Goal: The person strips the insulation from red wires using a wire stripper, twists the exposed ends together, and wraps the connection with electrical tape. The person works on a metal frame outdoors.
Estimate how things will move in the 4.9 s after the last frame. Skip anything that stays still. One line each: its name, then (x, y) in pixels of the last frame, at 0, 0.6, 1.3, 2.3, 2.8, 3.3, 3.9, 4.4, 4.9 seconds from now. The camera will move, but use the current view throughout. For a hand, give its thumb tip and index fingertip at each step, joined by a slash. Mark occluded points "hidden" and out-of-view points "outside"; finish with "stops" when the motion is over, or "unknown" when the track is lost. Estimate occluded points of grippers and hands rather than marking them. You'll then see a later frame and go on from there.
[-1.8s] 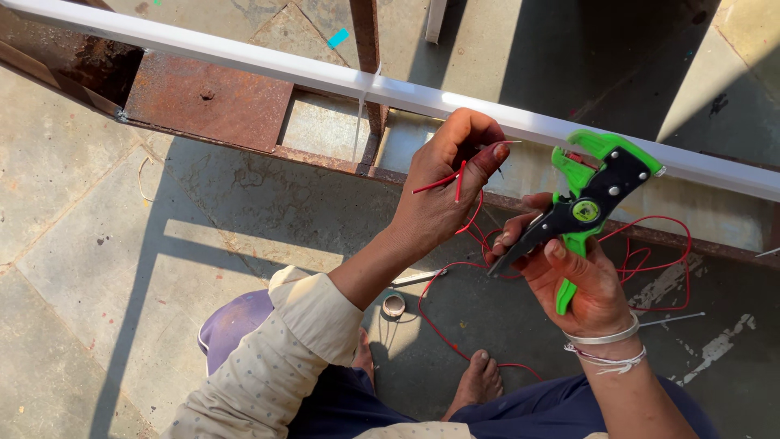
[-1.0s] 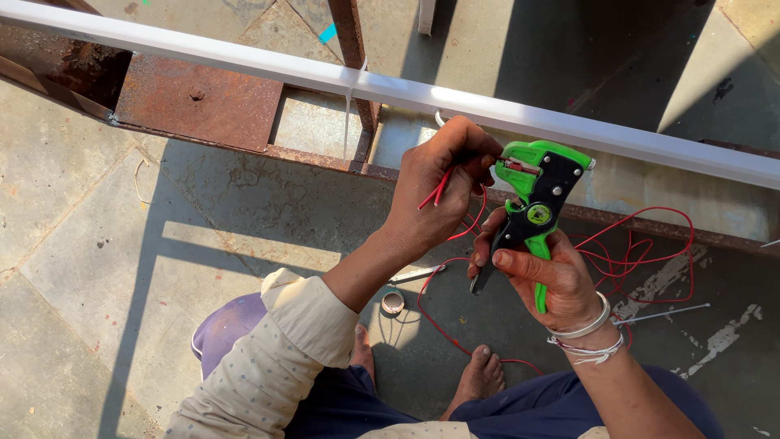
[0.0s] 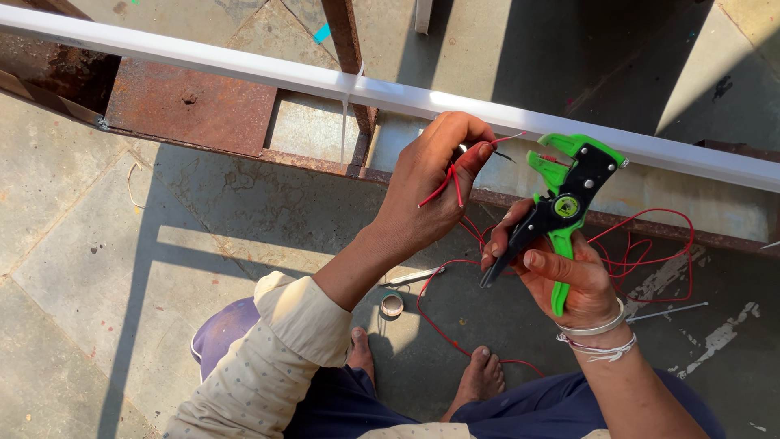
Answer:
green and black wire stripper: (565, 206) (529, 220) (521, 221) (518, 220) (538, 225) (469, 265) (479, 279) stops
bunch of red wires: (453, 174) (444, 174) (440, 173) (441, 168) (435, 167) (450, 183) (453, 191) (419, 162) (457, 202)
left hand: (489, 147)/(486, 141) (482, 151)/(483, 151) (476, 150)/(478, 151) (474, 151)/(475, 153) (470, 145)/(472, 147) (496, 168)/(490, 158) (480, 181)/(479, 174) (472, 142)/(457, 135) (488, 187)/(488, 176)
right hand: (529, 257)/(508, 217) (490, 264)/(480, 235) (482, 266)/(473, 237) (478, 256)/(476, 242) (498, 270)/(485, 234) (458, 280)/(484, 255) (492, 200)/(497, 193) (484, 237)/(491, 240) (513, 202)/(520, 178)

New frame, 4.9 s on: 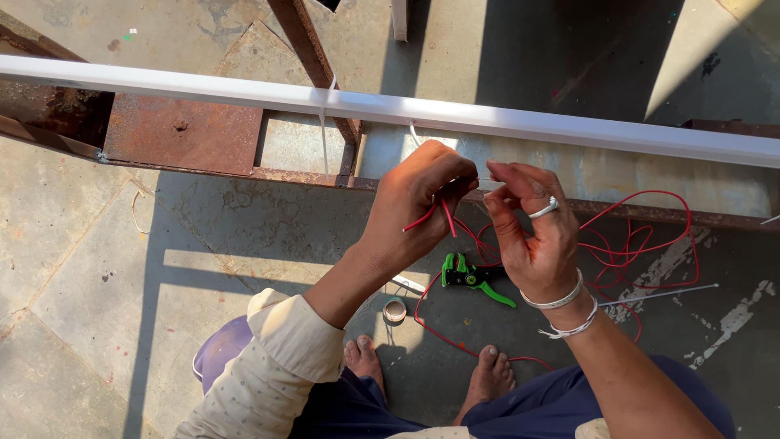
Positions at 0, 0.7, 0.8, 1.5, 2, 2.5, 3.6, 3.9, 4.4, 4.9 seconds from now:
green and black wire stripper: (473, 278) (470, 279) (470, 277) (460, 279) (564, 226) (559, 237) (561, 239) (560, 220) (561, 249) (559, 248)
bunch of red wires: (441, 202) (474, 177) (494, 196) (457, 169) (449, 173) (466, 179) (475, 190) (451, 167) (492, 191) (490, 194)
left hand: (470, 185)/(469, 175) (481, 185)/(484, 166) (493, 202)/(499, 192) (480, 171)/(488, 165) (474, 177)/(476, 155) (482, 192)/(489, 168) (483, 200)/(495, 174) (478, 176)/(471, 154) (488, 197)/(504, 173) (482, 202)/(503, 167)
right hand: (495, 198)/(499, 174) (474, 300)/(482, 247) (475, 306)/(482, 250) (488, 293)/(444, 278) (549, 299)/(504, 229) (567, 301)/(503, 255) (533, 290)/(517, 275) (548, 283)/(504, 237) (555, 322)/(499, 266) (540, 313)/(499, 276)

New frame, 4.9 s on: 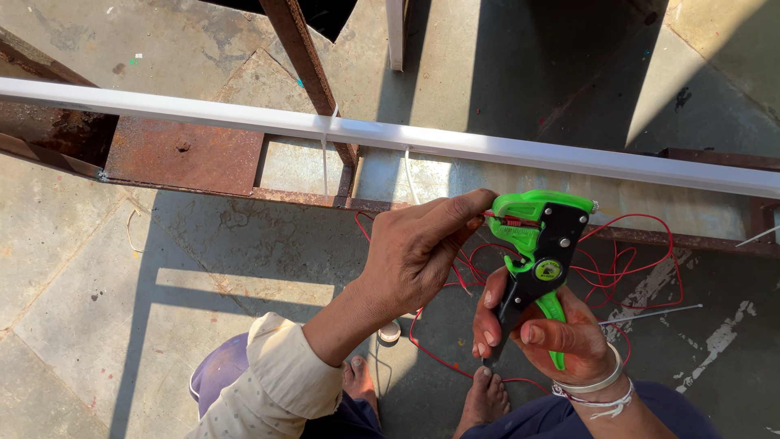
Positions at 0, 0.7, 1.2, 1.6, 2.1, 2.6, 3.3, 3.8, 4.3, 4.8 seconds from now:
green and black wire stripper: (546, 268) (547, 268) (480, 262) (461, 318) stops
bunch of red wires: (480, 217) (475, 218) (411, 182) (404, 176) (422, 192) (411, 201) (426, 209) (433, 210) (432, 202) (443, 211)
left hand: (473, 224)/(493, 192) (468, 223)/(486, 194) (410, 164)/(429, 129) (407, 173)/(421, 172) (425, 187)/(433, 195) (411, 197)/(411, 198) (425, 218)/(424, 208) (419, 228)/(433, 211) (439, 213)/(438, 201) (435, 219)/(444, 207)
right hand: (530, 330)/(490, 295) (524, 317)/(504, 303) (470, 301)/(490, 275) (468, 312)/(465, 290) (432, 247)/(436, 218) (437, 227)/(443, 223) (442, 226)/(448, 220) (453, 223)/(443, 222) (447, 221)/(459, 215) (453, 222)/(449, 218)

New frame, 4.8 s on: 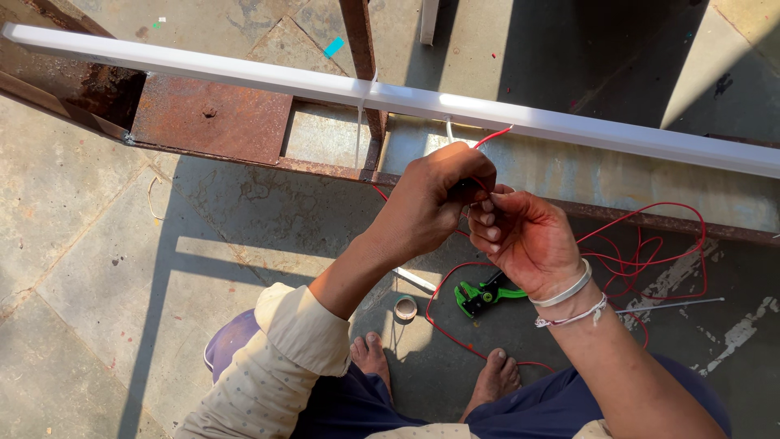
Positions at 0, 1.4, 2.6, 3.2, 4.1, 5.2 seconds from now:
bunch of red wires: (480, 185) (480, 182) (484, 184) (474, 185) (445, 163) (440, 148)
roll of green electrical tape: (406, 309) (406, 309) (406, 309) (406, 309) (406, 309) (428, 294)
left hand: (470, 193)/(483, 180) (474, 190)/(482, 176) (480, 193)/(487, 178) (459, 185)/(475, 172) (451, 148)/(468, 138) (456, 133)/(481, 120)
right hand: (490, 197)/(484, 193) (495, 205)/(491, 199) (507, 195)/(497, 198) (504, 197)/(490, 183) (440, 253)/(442, 254) (430, 291)/(430, 288)

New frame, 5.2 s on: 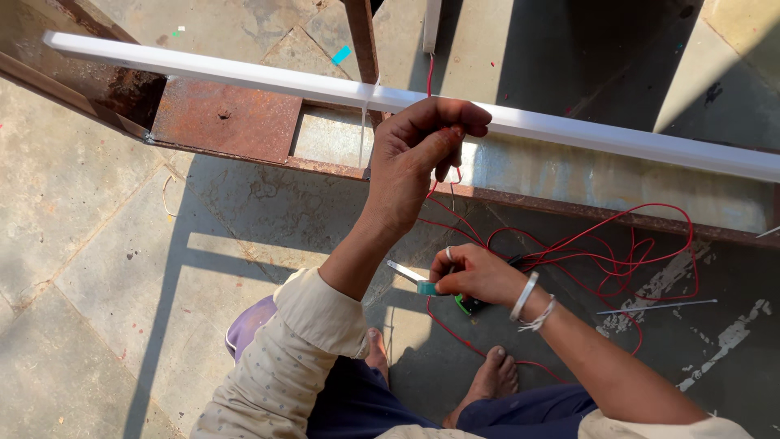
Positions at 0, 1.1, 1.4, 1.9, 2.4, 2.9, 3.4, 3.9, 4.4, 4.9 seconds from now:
bunch of red wires: (439, 146) (439, 126) (458, 146) (452, 167) (453, 175) (453, 175) (454, 188) (446, 206) (435, 214) (435, 221)
roll of green electrical tape: (428, 288) (536, 228) (513, 196) (479, 169) (487, 179) (477, 171) (481, 177) (479, 191) (467, 186) (468, 196)
left hand: (453, 133)/(476, 121) (464, 110)/(474, 118) (478, 145)/(498, 133) (476, 147)/(487, 157) (489, 162)/(493, 169) (474, 147)/(482, 161) (477, 153)/(483, 172) (484, 166)/(481, 191) (473, 161)/(468, 185) (477, 170)/(471, 194)
right hand: (430, 286)/(430, 283) (563, 248)/(553, 227) (548, 216)/(534, 199) (516, 194)/(531, 158) (514, 191)/(522, 180) (549, 179)/(548, 166) (510, 189)/(522, 171) (512, 194)/(527, 182) (499, 195)/(509, 176) (495, 202)/(507, 195)

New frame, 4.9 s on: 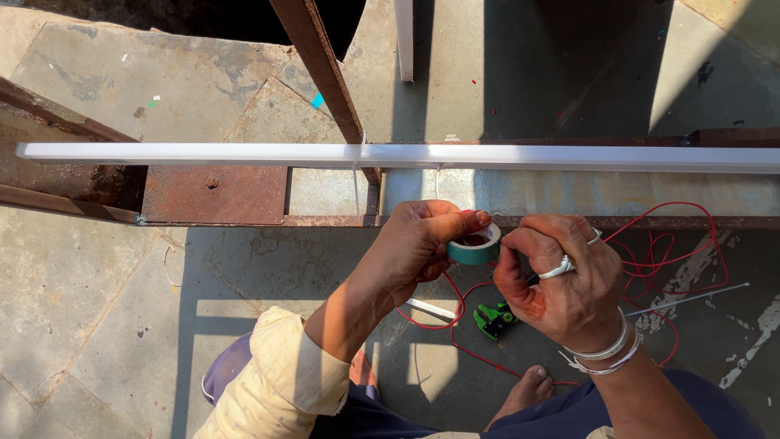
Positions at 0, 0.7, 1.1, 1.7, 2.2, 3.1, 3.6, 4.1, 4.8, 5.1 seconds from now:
bunch of red wires: (444, 271) (440, 266) (445, 245) (453, 219) (461, 245) (479, 248) (457, 302) (494, 283) stops
roll of green electrical tape: (474, 243) (469, 238) (483, 242) (484, 219) (492, 241) (470, 248) (503, 257) (482, 316) hidden hidden
left hand: (478, 212)/(476, 236) (470, 208)/(469, 229) (483, 220)/(484, 223) (485, 255)/(487, 230) (486, 272)/(491, 237) (474, 291)/(483, 281) (432, 310)/(468, 276) (491, 330)/(485, 291) (502, 402)/(481, 352) (489, 422)/(462, 385)
right hand: (503, 243)/(515, 238) (507, 241)/(512, 226) (531, 222)/(527, 211) (532, 230)/(527, 214) (540, 233)/(538, 224) (492, 275)/(496, 246) (528, 268)/(537, 264) (509, 313)/(503, 303) (526, 368)/(522, 357) (517, 401)/(499, 375)

